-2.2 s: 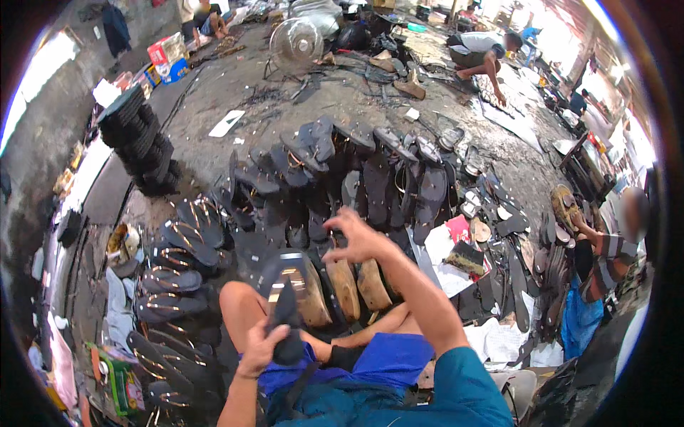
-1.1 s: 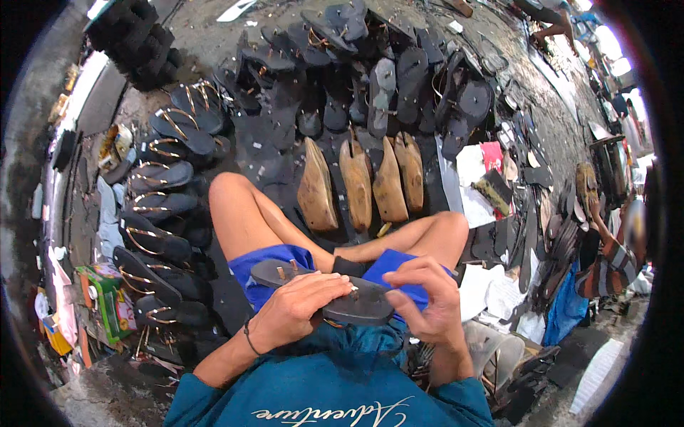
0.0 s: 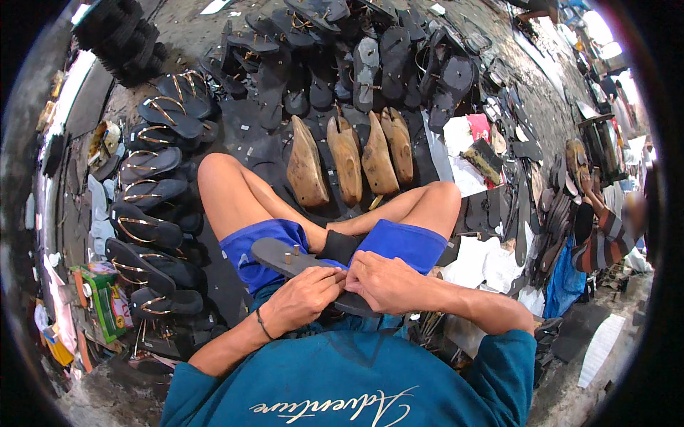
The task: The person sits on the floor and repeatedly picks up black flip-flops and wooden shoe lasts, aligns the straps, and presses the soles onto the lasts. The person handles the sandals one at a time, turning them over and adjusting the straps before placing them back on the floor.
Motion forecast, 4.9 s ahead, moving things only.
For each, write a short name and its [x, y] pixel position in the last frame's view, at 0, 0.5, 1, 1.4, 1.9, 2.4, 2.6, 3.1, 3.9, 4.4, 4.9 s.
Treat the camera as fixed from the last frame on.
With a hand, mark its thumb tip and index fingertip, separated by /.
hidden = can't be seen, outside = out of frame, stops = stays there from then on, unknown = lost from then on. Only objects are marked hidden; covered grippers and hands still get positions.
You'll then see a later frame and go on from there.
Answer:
black flip-flop with gold straps: [315, 275] [320, 282] [326, 284] [318, 289] [310, 297] [307, 291] [276, 238] [281, 220] [247, 218] [285, 204] [253, 218]
wooden shoe last with toe slot: [344, 158] [344, 158] [344, 158] [344, 158] [344, 158] [344, 158] [344, 158] [358, 197] [253, 200] [291, 194] [271, 206]
left hand: [329, 297]/[342, 285] [327, 302]/[348, 292] [329, 308]/[353, 295] [309, 308]/[324, 287] [314, 322]/[313, 300] [310, 326]/[311, 308] [292, 251]/[269, 217] [284, 213]/[295, 201] [228, 203]/[268, 182] [240, 218]/[276, 192] [220, 224]/[245, 169]
right hand: [350, 291]/[355, 278] [358, 304]/[357, 296] [382, 230]/[386, 222] [358, 313]/[347, 259] [352, 322]/[320, 291] [337, 333]/[327, 308] [326, 207]/[334, 171] [388, 230]/[359, 218] [265, 238]/[280, 199] [287, 235]/[307, 174] [288, 286]/[313, 219]

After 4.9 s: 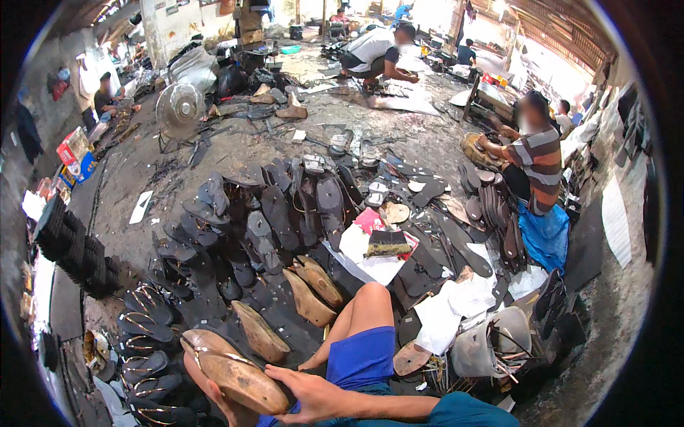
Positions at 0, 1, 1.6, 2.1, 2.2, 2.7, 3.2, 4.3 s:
black flip-flop with gold straps: [230, 382] [254, 369] [337, 377] [327, 383] [324, 375] [303, 361] [259, 353] [155, 374]
wooden shoe last with toe slot: [235, 371] [230, 357] [337, 380] [342, 380] [344, 382] [303, 380] [260, 354] [288, 312]
left hand: [209, 391]/[211, 355] [256, 379]/[224, 352] [315, 392]/[316, 407] [310, 423]/outside [307, 417]/[317, 424] [288, 405]/[273, 379] [223, 378]/[218, 346] [214, 340]/[206, 331]
right hand: [278, 416]/[268, 369] [290, 416]/[280, 356] [377, 378]/[338, 364] [383, 395]/[342, 382] [373, 397]/[332, 381] [295, 401]/[299, 366] [287, 384]/[283, 357] [231, 242]/[229, 230]

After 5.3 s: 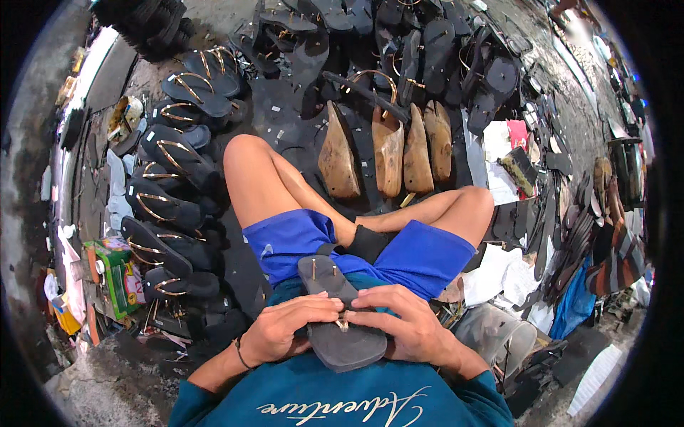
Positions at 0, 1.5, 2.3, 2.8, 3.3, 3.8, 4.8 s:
black flip-flop with gold straps: [340, 313] [267, 218] [284, 201] [326, 209] [292, 196] [289, 188] [415, 255]
wooden shoe last with toe slot: [388, 152] [295, 204] [293, 183] [289, 220] [251, 206] [305, 191] [419, 297]
left hand: [328, 334]/[337, 314] [264, 196]/[307, 181] [249, 216]/[293, 150] [301, 240]/[311, 201] [330, 246]/[309, 192] [330, 254]/[289, 183] [351, 276]/[351, 239]
right hand: [368, 338]/[350, 317] [297, 248]/[320, 207] [314, 281]/[355, 201] [329, 248]/[313, 234] [314, 275]/[305, 280] [322, 296]/[351, 218] [400, 323]/[389, 258]

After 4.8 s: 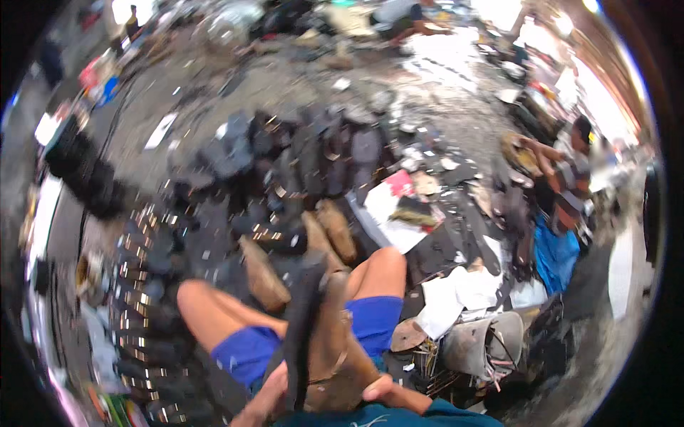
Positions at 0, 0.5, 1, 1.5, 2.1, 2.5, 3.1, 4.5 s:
black flip-flop with gold straps: [301, 326] [290, 319] [226, 316] [125, 285] [134, 285] stops
black flip-flop with gold straps: [271, 235] [271, 235] [271, 235] [271, 235] [250, 294] [287, 377] [240, 342] [251, 334]
wooden shoe last with toe slot: [340, 352] [291, 334] [242, 310] [302, 283] [273, 263] stops
left hand: [290, 360]/[283, 336] [280, 361]/[265, 333] [197, 303]/[216, 288] [141, 285]/[138, 283] [254, 303]/[237, 266] [293, 395]/[285, 371] [246, 349]/[227, 336] [249, 367]/[250, 359]
right hand: [335, 376]/[311, 336] [283, 357]/[287, 326] [265, 333]/[263, 306] [300, 283]/[307, 263] [286, 302]/[270, 294] [322, 389]/[289, 368] [293, 336]/[287, 298] [260, 337]/[258, 337]

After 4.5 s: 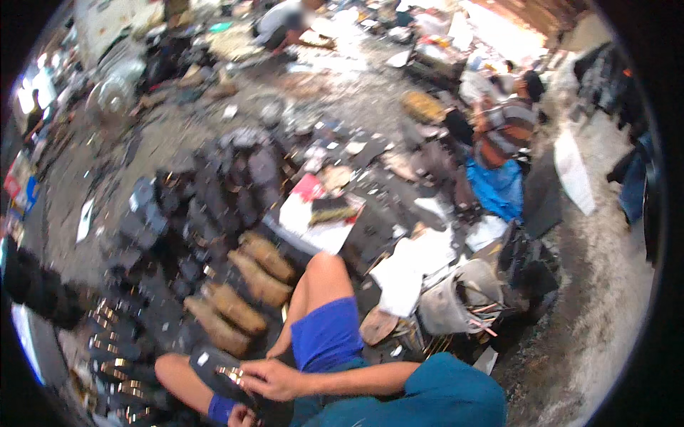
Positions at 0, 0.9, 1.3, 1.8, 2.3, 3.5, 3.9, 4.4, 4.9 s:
black flip-flop with gold straps: [237, 382] [218, 375] [224, 375] [220, 397] [209, 387] [246, 386] [241, 390] [234, 399] [201, 371]
wooden shoe last with toe slot: [267, 256] [261, 267] [237, 385] [220, 391] [203, 382] [234, 417] [233, 422] outside [179, 388]
left hand: [250, 413]/[248, 405] [219, 369]/[222, 353] [197, 382]/[220, 353] [213, 399]/[231, 365] [202, 387]/[214, 359] outside/[255, 416] outside/[269, 424] outside/[249, 404] [219, 419]/[193, 378]
right hand: [242, 383]/[241, 383] [276, 277]/[275, 270] [277, 404]/[268, 375] [246, 407]/[231, 378] [232, 397]/[216, 371] [277, 400]/[287, 412] [280, 409]/[292, 411] [276, 417]/[290, 426] [261, 395]/[245, 373]

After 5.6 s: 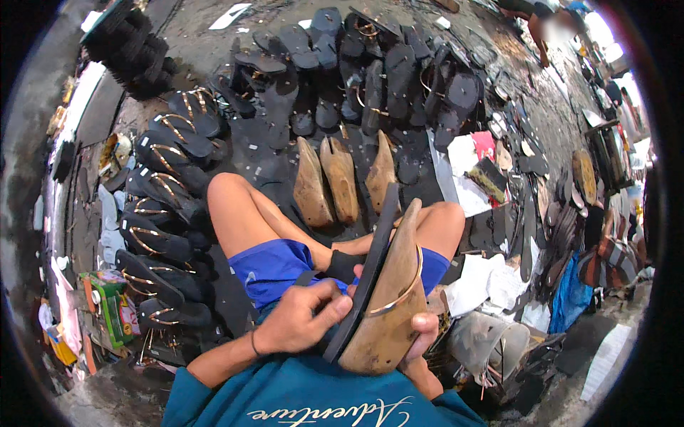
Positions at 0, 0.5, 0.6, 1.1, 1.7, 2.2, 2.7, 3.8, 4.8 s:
black flip-flop with gold straps: [363, 272] [387, 284] [400, 287] [327, 249] [283, 200] [363, 228] [342, 183] [140, 219] [149, 216]
black flip-flop with gold straps: [456, 107] [456, 107] [456, 107] [456, 107] [456, 107] [456, 107] [456, 107] [436, 127] [319, 321]
wooden shoe last with toe slot: [391, 297] [398, 323] [411, 326] [338, 273] [336, 232] [426, 175] stops
left hand: [342, 298]/[335, 311] [336, 333]/[339, 342] [339, 327]/[349, 315] [307, 292]/[302, 262] [252, 169]/[296, 161] [325, 201]/[371, 211] [346, 230]/[348, 223] [154, 217]/[146, 223] [317, 348]/[321, 323]
right hand: [417, 319]/[378, 272] [411, 364]/[384, 304] [401, 362]/[386, 286] [308, 289]/[327, 254] [358, 265]/[369, 231] [357, 187]/[358, 173] [373, 153]/[380, 136] [451, 131]/[456, 132] [355, 350]/[330, 325]

